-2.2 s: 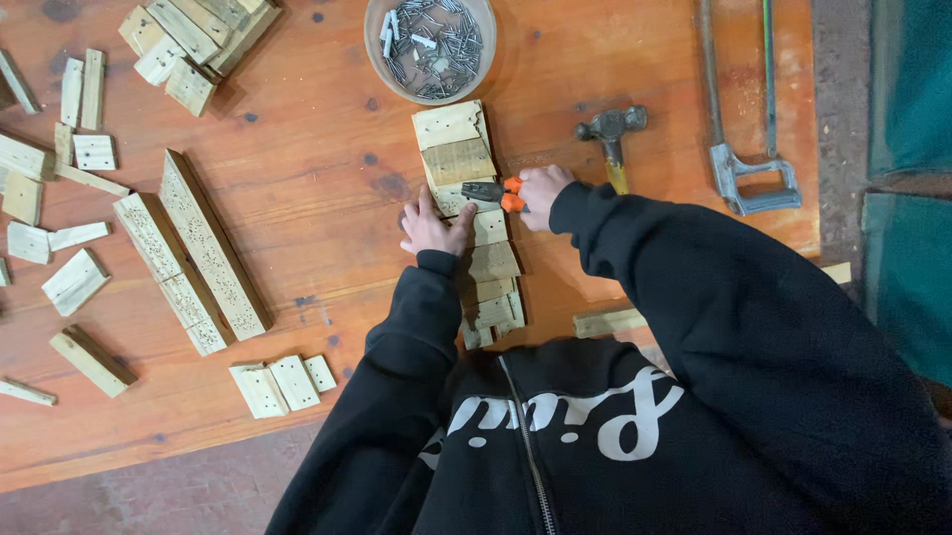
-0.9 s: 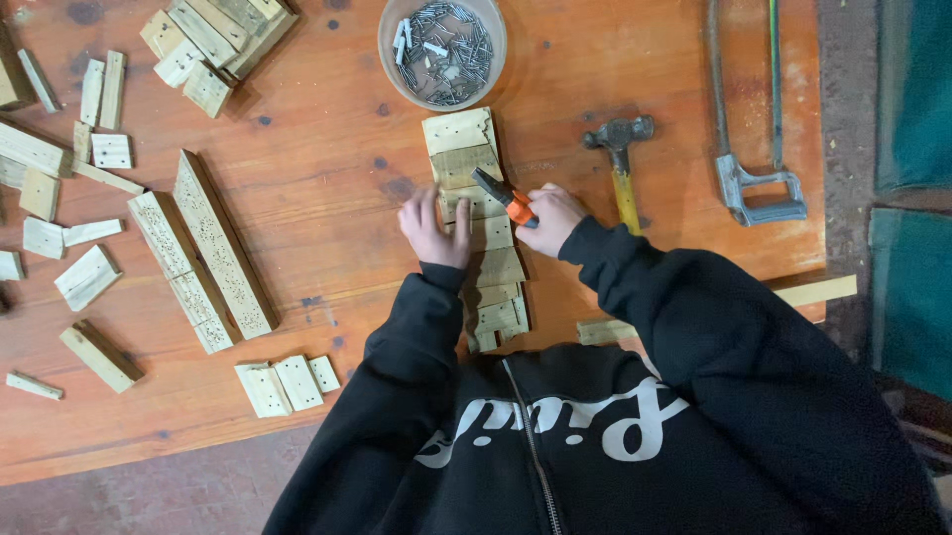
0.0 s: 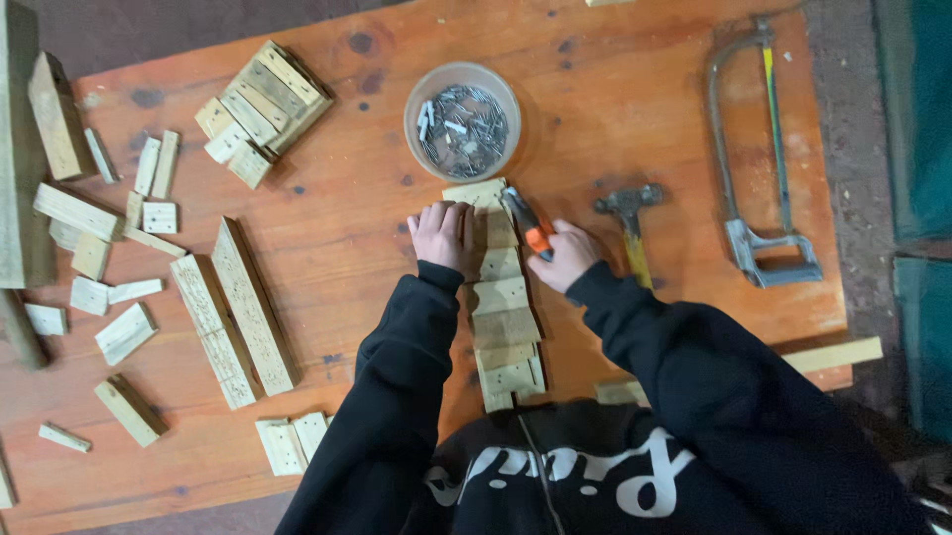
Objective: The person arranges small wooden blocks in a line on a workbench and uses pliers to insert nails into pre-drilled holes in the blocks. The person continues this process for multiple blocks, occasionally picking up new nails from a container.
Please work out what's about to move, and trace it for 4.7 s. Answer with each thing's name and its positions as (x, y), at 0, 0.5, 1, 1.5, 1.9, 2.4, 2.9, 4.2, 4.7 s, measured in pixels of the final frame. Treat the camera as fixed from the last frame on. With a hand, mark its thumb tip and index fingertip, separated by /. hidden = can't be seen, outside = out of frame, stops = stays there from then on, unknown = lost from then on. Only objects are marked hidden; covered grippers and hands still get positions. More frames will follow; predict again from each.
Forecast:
orange-handled pliers: (534, 236) (548, 241) (525, 278) (518, 279) (503, 267) (505, 263) (503, 266) (489, 256) (496, 263)
left hand: (470, 207)/(466, 211) (457, 201)/(450, 194) (526, 310)/(501, 279) (520, 306)/(499, 286) (523, 310)/(500, 288) (536, 321)/(501, 285) (539, 328)/(502, 288) stops
right hand: (533, 261)/(555, 263) (543, 265)/(564, 269) (520, 299)/(544, 299) (517, 302)/(538, 296) (512, 293)/(526, 280) (518, 287)/(528, 269) (510, 291)/(525, 269) (497, 264)/(505, 259) (511, 278)/(516, 266)

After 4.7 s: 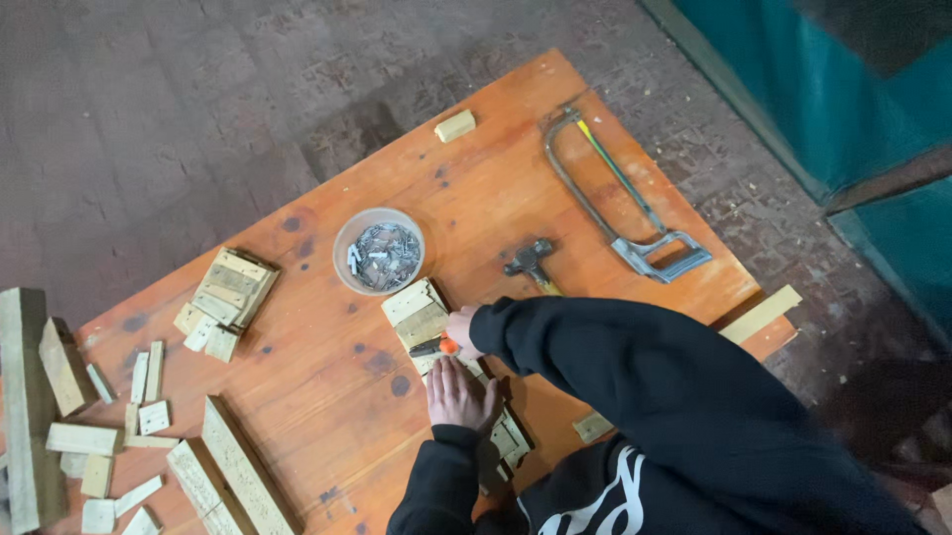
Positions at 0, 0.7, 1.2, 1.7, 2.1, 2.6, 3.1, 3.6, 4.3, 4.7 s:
orange-handled pliers: (446, 345) (466, 359) (470, 345) (494, 329) (493, 325) (493, 322) (469, 311) stops
left hand: (496, 378)/(455, 358) (435, 363)/(435, 360) (411, 346)/(413, 346) (385, 289)/(381, 289) (386, 302)/(383, 298) (426, 346)/(389, 343) (432, 329)/(396, 330) stops
right hand: (463, 353)/(465, 341) (481, 377)/(494, 371) (479, 365)/(495, 358) (498, 347)/(515, 344) (496, 342)/(511, 337) (496, 342)/(512, 331) (478, 325)/(489, 312) (479, 328)/(484, 314) (473, 326)/(477, 309) (479, 316)/(481, 308)

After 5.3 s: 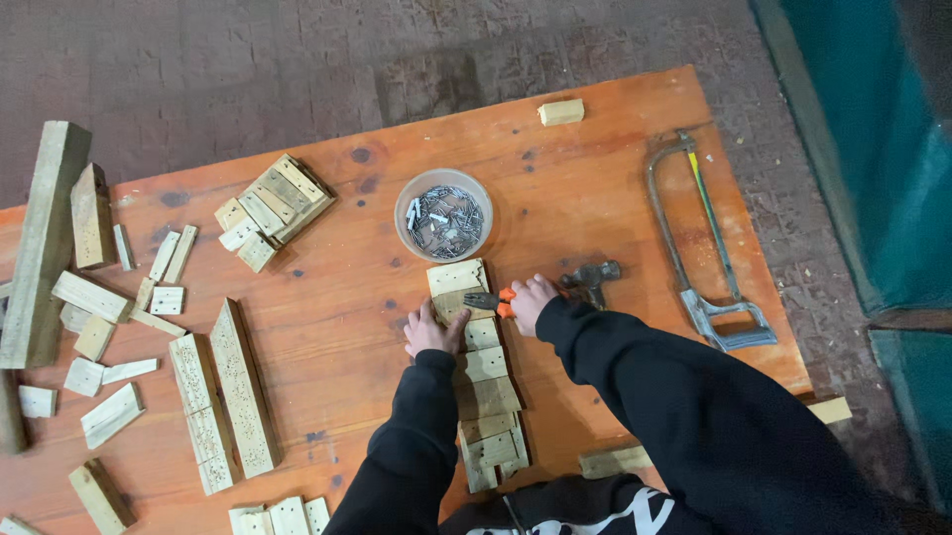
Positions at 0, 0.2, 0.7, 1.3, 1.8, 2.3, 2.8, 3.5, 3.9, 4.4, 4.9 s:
left hand: (469, 311)/(430, 298) (468, 310)/(429, 298) (469, 312)/(430, 298) (469, 312)/(430, 297) (497, 344)/(479, 322) stops
right hand: (516, 318)/(520, 306) (517, 319)/(522, 307) (517, 314)/(522, 306) (516, 319)/(521, 306) (511, 327)/(522, 317) (512, 336)/(524, 325) stops

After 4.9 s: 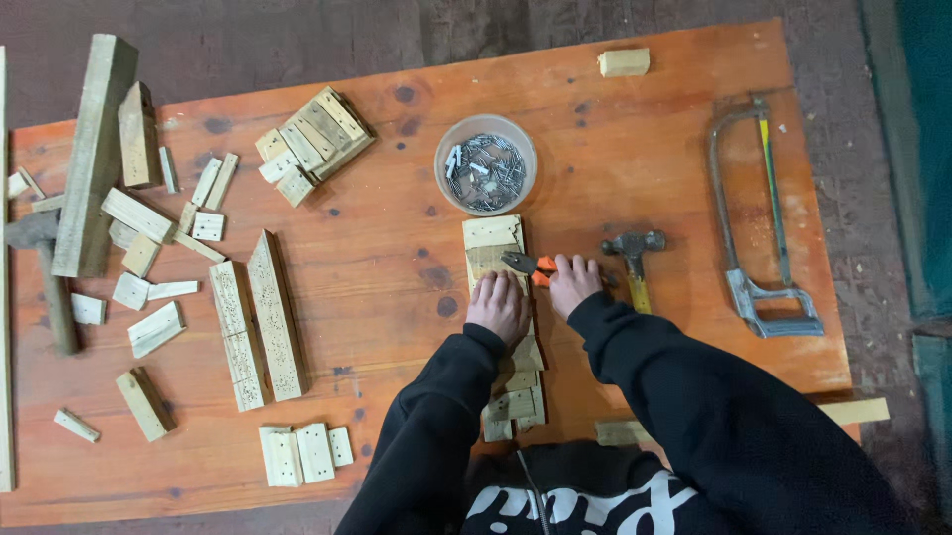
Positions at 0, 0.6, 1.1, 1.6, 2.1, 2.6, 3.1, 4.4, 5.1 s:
orange-handled pliers: (543, 270) (544, 266) (543, 268) (543, 268) (542, 267) (541, 268) (539, 274) (518, 271) (505, 272)
left hand: (526, 296)/(513, 274) (529, 295)/(512, 272) (528, 292)/(513, 272) (528, 291)/(511, 272) (527, 289)/(512, 272) (524, 293)/(512, 273) (509, 257)/(510, 252) (469, 276)/(459, 268) (477, 270)/(471, 277)
right hand: (556, 285)/(563, 282) (554, 286)/(562, 279) (553, 288)/(562, 279) (551, 292)/(562, 282) (549, 288)/(559, 279) (541, 291)/(556, 292) (537, 297)/(556, 300) (512, 291)/(534, 287) (503, 294)/(525, 286)

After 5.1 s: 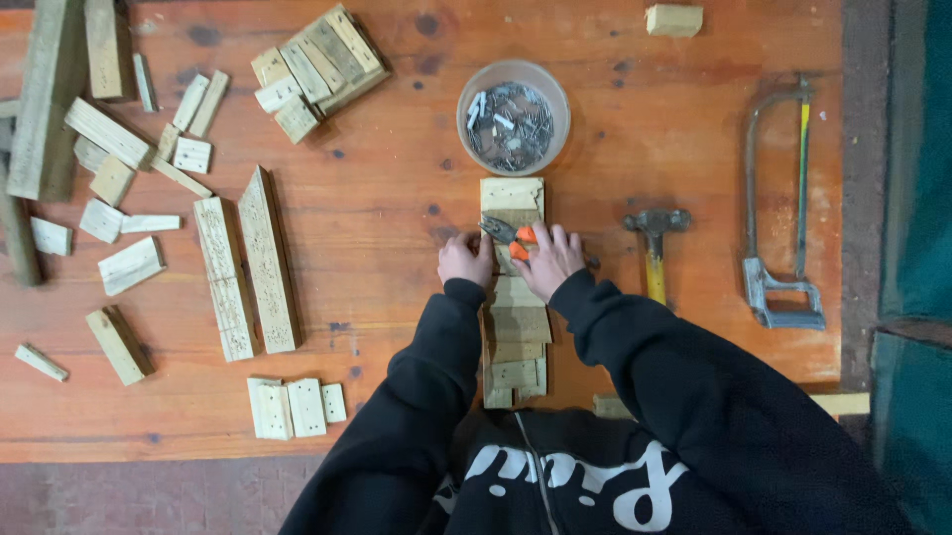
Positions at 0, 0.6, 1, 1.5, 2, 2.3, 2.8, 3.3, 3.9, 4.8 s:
orange-handled pliers: (521, 242) (521, 241) (520, 241) (519, 235) (534, 239) (540, 250) (550, 235) (578, 242) (560, 241) (563, 236)
left hand: (489, 236)/(481, 242) (489, 237)/(482, 240) (489, 235)/(482, 238) (488, 235)/(481, 238) (478, 231)/(470, 226) (510, 226)/(513, 226) (512, 208)/(514, 214) (496, 169)/(491, 169) (503, 188)/(498, 182) (553, 265)/(528, 224)
right hand: (516, 265)/(539, 258) (514, 261)/(537, 258) (514, 263)/(537, 258) (514, 255)/(534, 252) (528, 256)/(549, 264) (535, 261)/(554, 292) (543, 247)/(559, 278) (568, 256)/(584, 284) (552, 256)/(571, 280) (552, 257)/(570, 264)

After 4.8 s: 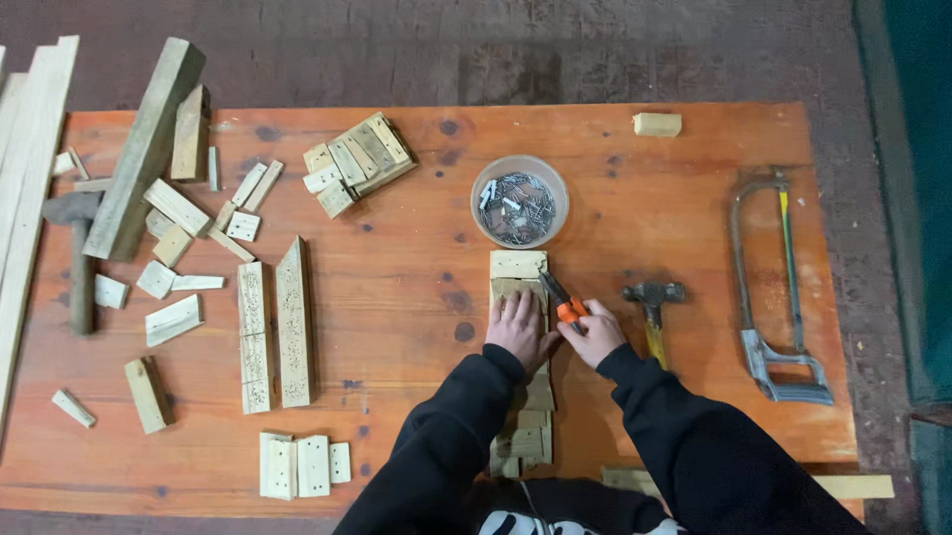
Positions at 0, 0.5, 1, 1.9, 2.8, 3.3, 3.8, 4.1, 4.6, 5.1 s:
orange-handled pliers: (570, 309) (567, 309) (570, 302) (573, 294) (564, 282) (561, 275) stops
left hand: (560, 335)/(535, 296) (559, 336)/(537, 310) (552, 323)/(528, 290) (554, 319)/(531, 287) (556, 310)/(528, 275) stops
right hand: (559, 328)/(578, 336) (558, 326)/(573, 332) (560, 322)/(576, 327) (560, 316)/(582, 316) (557, 302)/(578, 301) (563, 296)/(578, 289) (565, 293)/(575, 283) (573, 293)/(583, 282) stops

